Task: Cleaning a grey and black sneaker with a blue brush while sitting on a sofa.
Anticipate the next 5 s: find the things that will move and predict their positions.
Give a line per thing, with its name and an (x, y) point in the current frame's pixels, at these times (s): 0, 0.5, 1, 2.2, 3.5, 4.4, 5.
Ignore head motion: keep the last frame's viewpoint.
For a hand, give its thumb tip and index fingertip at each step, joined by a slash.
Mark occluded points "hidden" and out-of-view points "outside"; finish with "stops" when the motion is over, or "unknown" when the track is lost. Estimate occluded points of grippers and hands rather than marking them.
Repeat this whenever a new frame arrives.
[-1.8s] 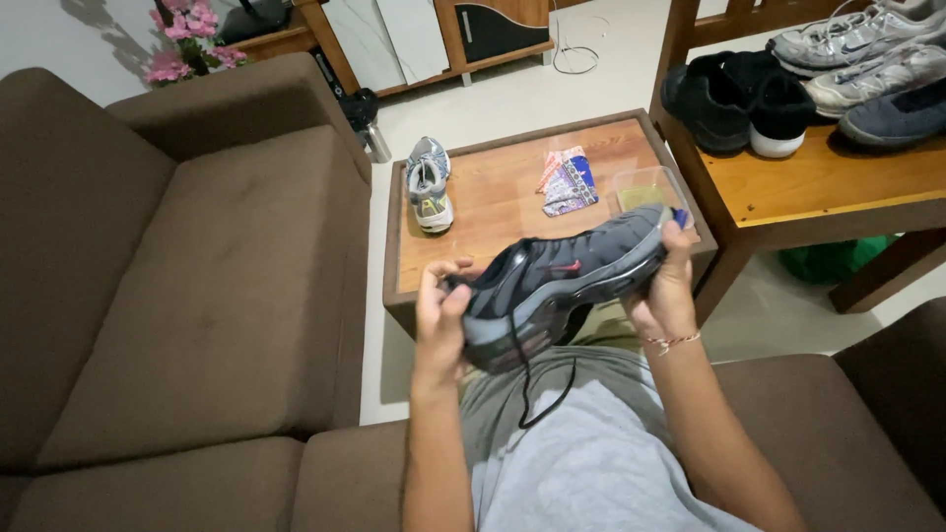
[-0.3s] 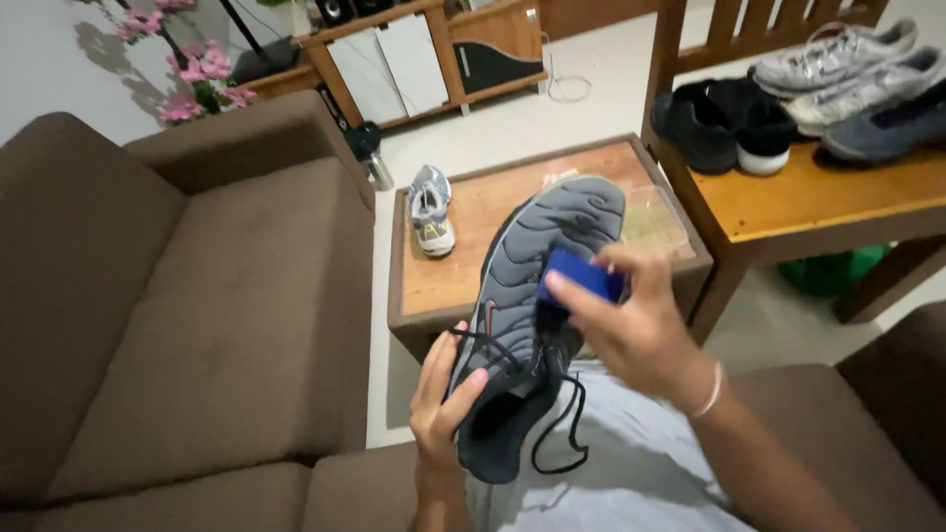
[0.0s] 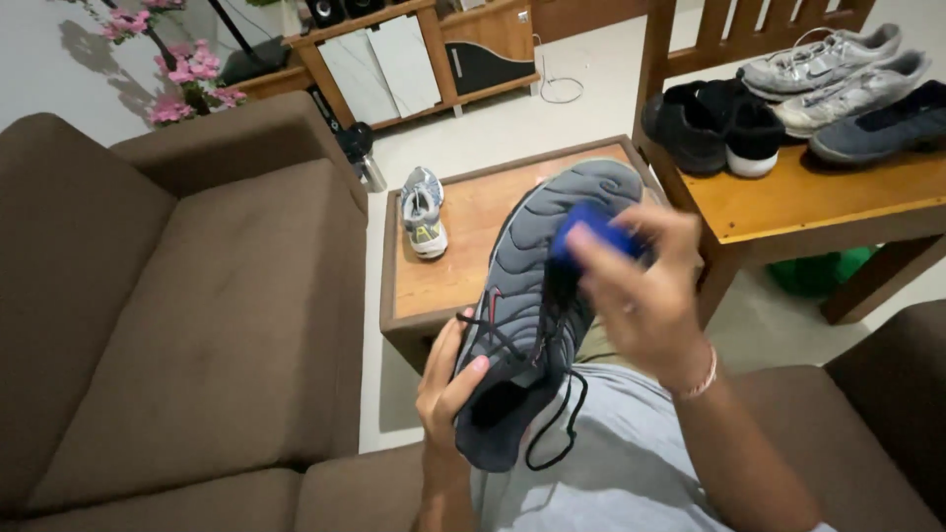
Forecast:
grey and black sneaker: (535, 310) (533, 316) (533, 291) (511, 283) (508, 288) (517, 291) (509, 298)
blue shoe brush: (596, 239) (594, 264) (622, 238) (613, 227) (554, 301) (569, 319) (559, 300)
left hand: (522, 392)/(482, 360) (531, 407)/(482, 364) (520, 384)/(466, 321) (507, 388)/(446, 313) (491, 391)/(439, 326) (509, 396)/(447, 324) (489, 393)/(477, 361)
right hand: (590, 266)/(582, 233) (582, 289)/(580, 260) (615, 251)/(621, 215) (601, 247)/(612, 206) (554, 326)/(549, 303) (562, 356)/(559, 321) (556, 320)/(537, 305)

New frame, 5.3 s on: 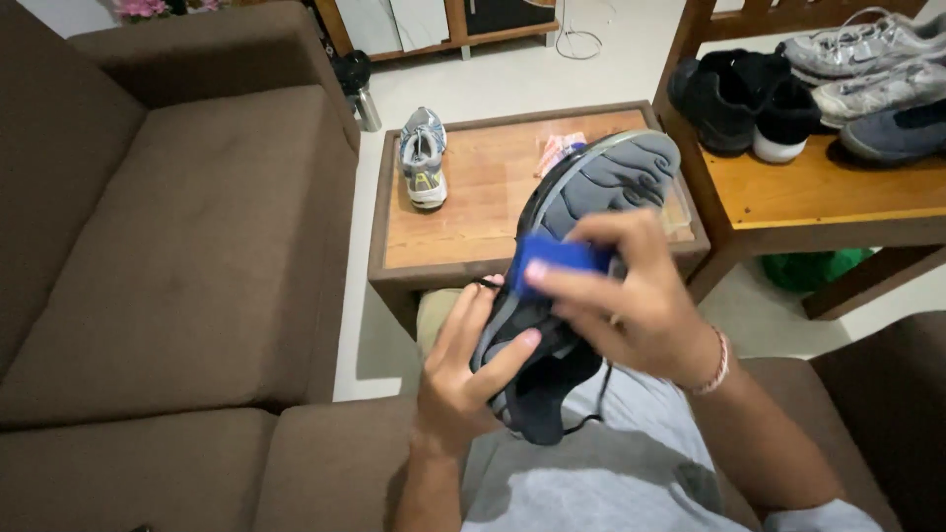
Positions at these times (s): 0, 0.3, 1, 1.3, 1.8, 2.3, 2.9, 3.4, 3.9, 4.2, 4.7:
grey and black sneaker: (562, 281) (559, 291) (536, 274) (537, 269) (542, 270) (527, 265) (545, 276) (537, 269) (533, 269) (550, 269) (546, 269)
blue shoe brush: (559, 266) (629, 165) (593, 259) (598, 284) (612, 300) (629, 254) (690, 230) (673, 229) (626, 281) (688, 231) (675, 237)
left hand: (535, 373)/(532, 337) (527, 357)/(538, 334) (504, 361)/(487, 316) (517, 394)/(461, 312) (510, 388)/(450, 307) (501, 374)/(446, 299) (511, 390)/(453, 307) (502, 389)/(449, 301) (497, 382)/(447, 297) (512, 382)/(461, 297) (510, 383)/(459, 293)
right hand: (556, 301)/(535, 273) (612, 183)/(613, 139) (581, 286)/(579, 248) (593, 322)/(599, 284) (597, 326)/(603, 307) (617, 287)/(629, 247) (669, 258)/(703, 228) (657, 260)/(678, 222) (607, 311)/(621, 281) (668, 256)/(698, 219) (655, 269)/(682, 230)

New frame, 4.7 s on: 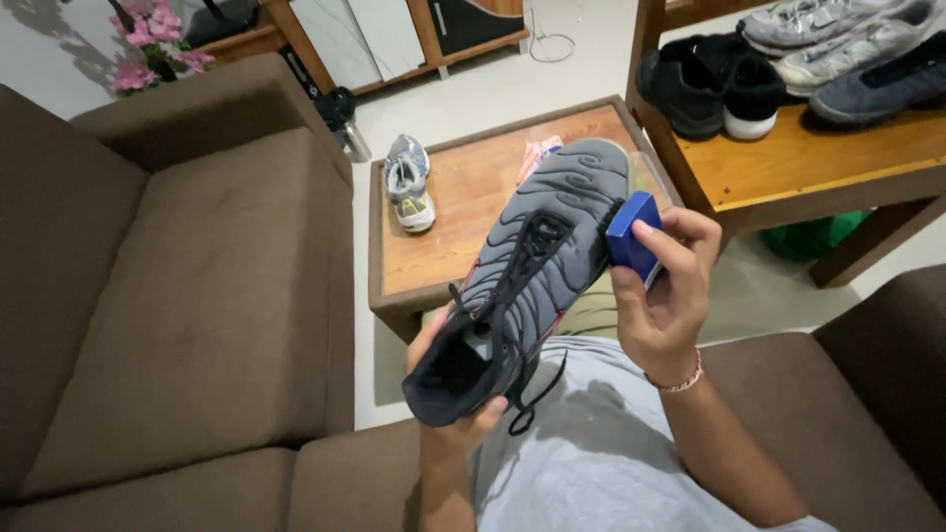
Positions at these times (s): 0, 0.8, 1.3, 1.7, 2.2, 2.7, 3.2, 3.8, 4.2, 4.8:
grey and black sneaker: (520, 281) (521, 279) (522, 278) (525, 274) (479, 271) (505, 261) (513, 266) (515, 270) (497, 270) (503, 270)
blue shoe brush: (634, 235) (597, 288) (596, 282) (674, 219) (633, 175) (586, 212) (586, 255) (618, 216) (624, 174) (621, 175)
left hand: (499, 396)/(442, 314) (499, 388)/(443, 309) (506, 384)/(448, 308) (505, 379)/(450, 307) (469, 368)/(411, 313) (499, 367)/(431, 301) (506, 364)/(449, 298) (505, 370)/(450, 303) (494, 359)/(436, 304) (500, 361)/(442, 304)
right hand: (619, 268)/(640, 228) (579, 315)/(584, 296) (586, 308)/(587, 276) (663, 245)/(683, 215) (631, 183)/(640, 164) (579, 240)/(586, 196) (578, 276)/(582, 241) (609, 235)/(621, 196) (615, 187)/(620, 159) (620, 186)/(622, 154)

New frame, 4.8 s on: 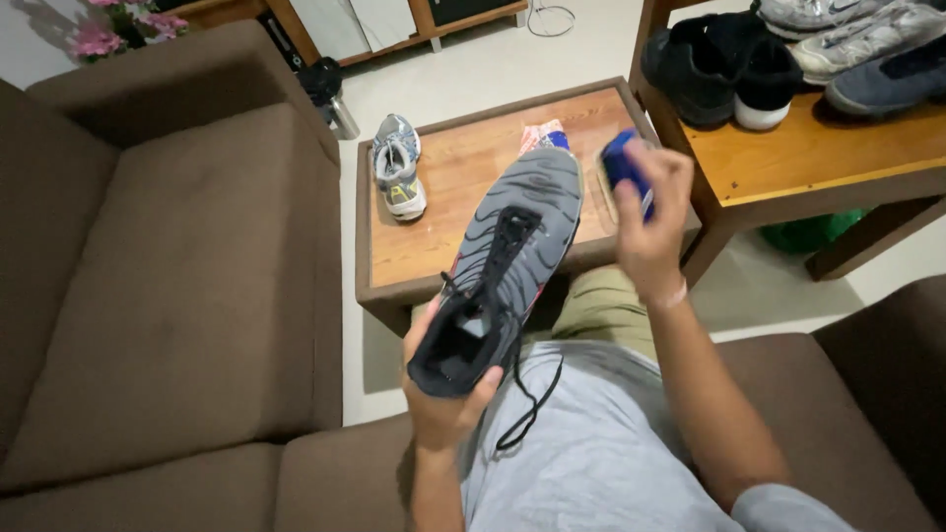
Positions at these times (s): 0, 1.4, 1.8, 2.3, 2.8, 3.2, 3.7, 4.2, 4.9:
grey and black sneaker: (497, 270) (517, 307) (484, 261) (467, 257) (484, 258) (509, 290) (511, 298) (505, 280) (483, 277)
blue shoe brush: (627, 170) (550, 271) (546, 234) (617, 168) (599, 154) (609, 172) (590, 249) (574, 316) (602, 224)
left hand: (493, 368)/(431, 306) (499, 397)/(472, 349) (491, 341)/(440, 296) (474, 334)/(420, 290) (487, 344)/(430, 295) (499, 393)/(446, 322) (503, 399)/(450, 328) (484, 392)/(426, 321) (475, 387)/(413, 322)
right hand: (625, 182)/(629, 146) (549, 299)/(523, 280) (549, 257)/(532, 227) (621, 176)/(625, 161) (597, 167)/(599, 132) (609, 194)/(604, 150) (585, 273)/(581, 230) (567, 354)/(568, 327) (580, 242)/(591, 209)

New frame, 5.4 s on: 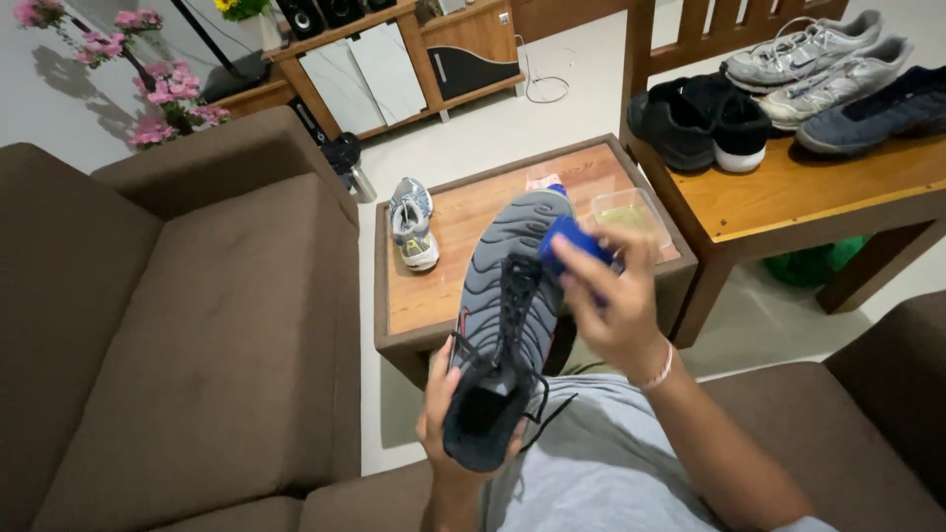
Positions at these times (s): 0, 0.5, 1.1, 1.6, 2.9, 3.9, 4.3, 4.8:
grey and black sneaker: (507, 328) (527, 336) (526, 343) (518, 342) (494, 327) (505, 330) (492, 326) (503, 326)
blue shoe brush: (573, 248) (531, 295) (576, 208) (585, 220) (579, 286) (605, 256) (544, 353) (573, 308)
left hand: (521, 429)/(455, 374) (505, 422)/(498, 391) (513, 420)/(495, 399) (503, 421)/(477, 390) (501, 416)/(439, 366) (504, 419)/(444, 368) (493, 414)/(430, 362) (498, 410)/(442, 357)
right hand: (565, 271)/(563, 241) (530, 323)/(504, 306) (565, 225)/(557, 194) (571, 234)/(573, 197) (570, 304)/(573, 266) (597, 269)/(607, 236) (531, 378)/(532, 356) (565, 327)/(570, 295)

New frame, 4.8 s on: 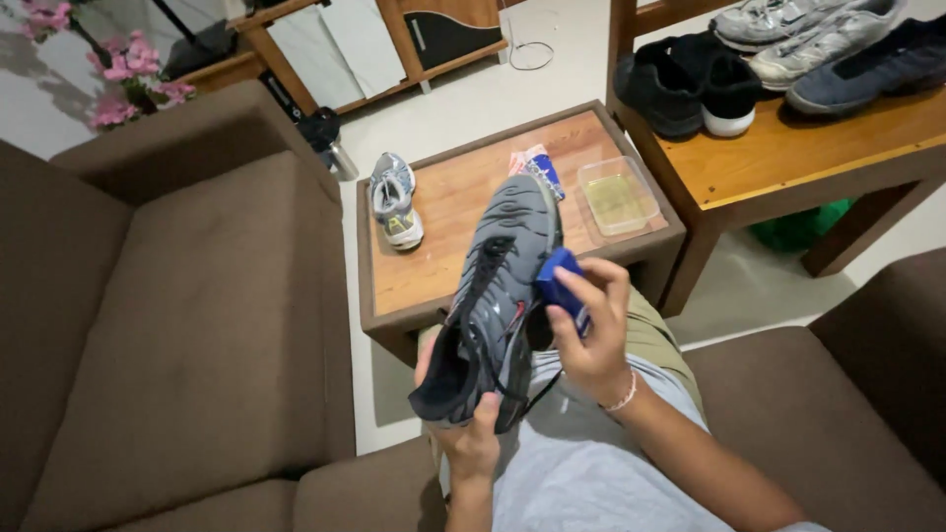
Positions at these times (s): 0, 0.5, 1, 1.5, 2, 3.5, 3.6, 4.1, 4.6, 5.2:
grey and black sneaker: (492, 306) (492, 304) (494, 301) (494, 300) (500, 306) (507, 317) (509, 320) (505, 324) (512, 330) (528, 336)
blue shoe brush: (563, 285) (535, 340) (531, 340) (563, 251) (584, 253) (556, 277) (555, 263) (573, 219) (579, 214) (526, 289)
left hand: (490, 391)/(431, 341) (485, 389)/(436, 338) (484, 385)/(437, 337) (487, 385)/(438, 336) (492, 393)/(441, 342) (516, 411)/(460, 357) (521, 411)/(463, 368) (519, 423)/(462, 375) (508, 411)/(479, 378) (526, 417)/(501, 378)
right hand: (555, 305)/(560, 272) (526, 369)/(527, 344) (522, 366)/(521, 348) (560, 266)/(562, 238) (573, 266)/(584, 233) (546, 304)/(546, 268) (547, 281)/(544, 257) (555, 236)/(566, 199) (562, 225)/(571, 191) (517, 312)/(506, 285)

